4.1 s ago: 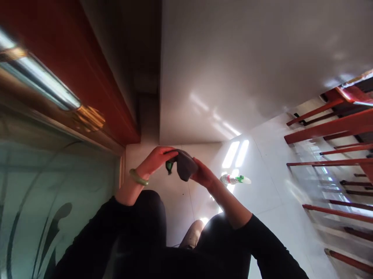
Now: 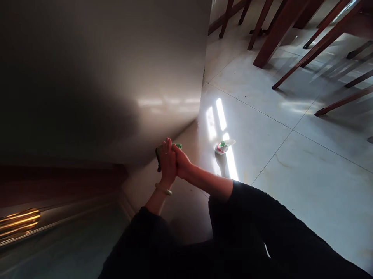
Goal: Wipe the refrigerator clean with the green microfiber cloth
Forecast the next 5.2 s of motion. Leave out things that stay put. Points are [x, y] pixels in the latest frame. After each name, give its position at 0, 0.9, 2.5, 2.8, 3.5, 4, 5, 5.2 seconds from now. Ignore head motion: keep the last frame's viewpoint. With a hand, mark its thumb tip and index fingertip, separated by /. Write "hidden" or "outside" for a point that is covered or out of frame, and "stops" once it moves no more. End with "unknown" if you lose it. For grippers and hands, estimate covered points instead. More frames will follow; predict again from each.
green and gray microfiber cloth: [166, 153] [182, 118] [199, 103] [178, 64] [120, 25] hidden hidden hidden
left hand: [173, 150]/[171, 138] [161, 161]/[159, 146] [143, 176]/[145, 165] [145, 171]/[147, 162] [65, 133]/[84, 124] unknown
right hand: [172, 141]/[165, 145] [183, 111]/[175, 108] [196, 95]/[197, 95] [172, 72]/[177, 58] [123, 46]/[109, 43] unknown

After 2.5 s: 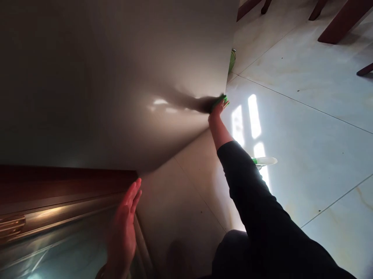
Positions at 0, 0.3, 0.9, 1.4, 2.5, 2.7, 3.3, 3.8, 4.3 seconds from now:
green and gray microfiber cloth: [221, 102] [186, 45] outside hidden hidden hidden hidden hidden hidden
left hand: [125, 201]/[134, 182] [129, 194]/[138, 178] outside/[37, 136] unknown
right hand: [216, 91]/[219, 91] [176, 59]/[186, 36] [90, 19]/[78, 20] unknown

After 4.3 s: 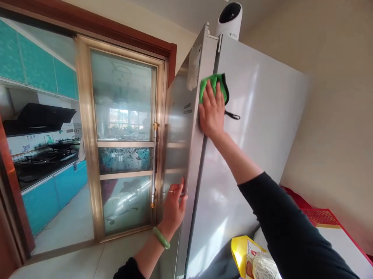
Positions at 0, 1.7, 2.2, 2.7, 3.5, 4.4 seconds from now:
green and gray microfiber cloth: [214, 91] hidden [206, 104] [197, 158] [188, 216] [211, 269]
left hand: [183, 194]/[184, 180] [185, 195]/[185, 179] [185, 194]/[185, 180] [186, 194]/[184, 178] [163, 201]/[158, 193] [206, 248]/[201, 235]

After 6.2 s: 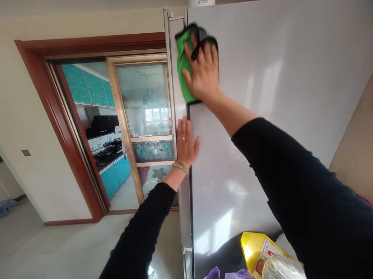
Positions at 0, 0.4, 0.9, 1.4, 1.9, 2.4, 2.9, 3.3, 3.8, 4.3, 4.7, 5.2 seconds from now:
green and gray microfiber cloth: [195, 64] [196, 100] [206, 45] [347, 45] [259, 42] [210, 41] [342, 12] outside [279, 57] [186, 114] [233, 97] [335, 121]
right hand: [181, 72]/[183, 44] [185, 110]/[185, 92] [198, 46]/[206, 26] [331, 48]/[360, 24] [233, 50]/[250, 20] [198, 50]/[201, 24] [330, 7]/outside outside [261, 62]/[279, 37] [177, 131]/[175, 117] [221, 106]/[223, 89] [332, 115]/[346, 104]

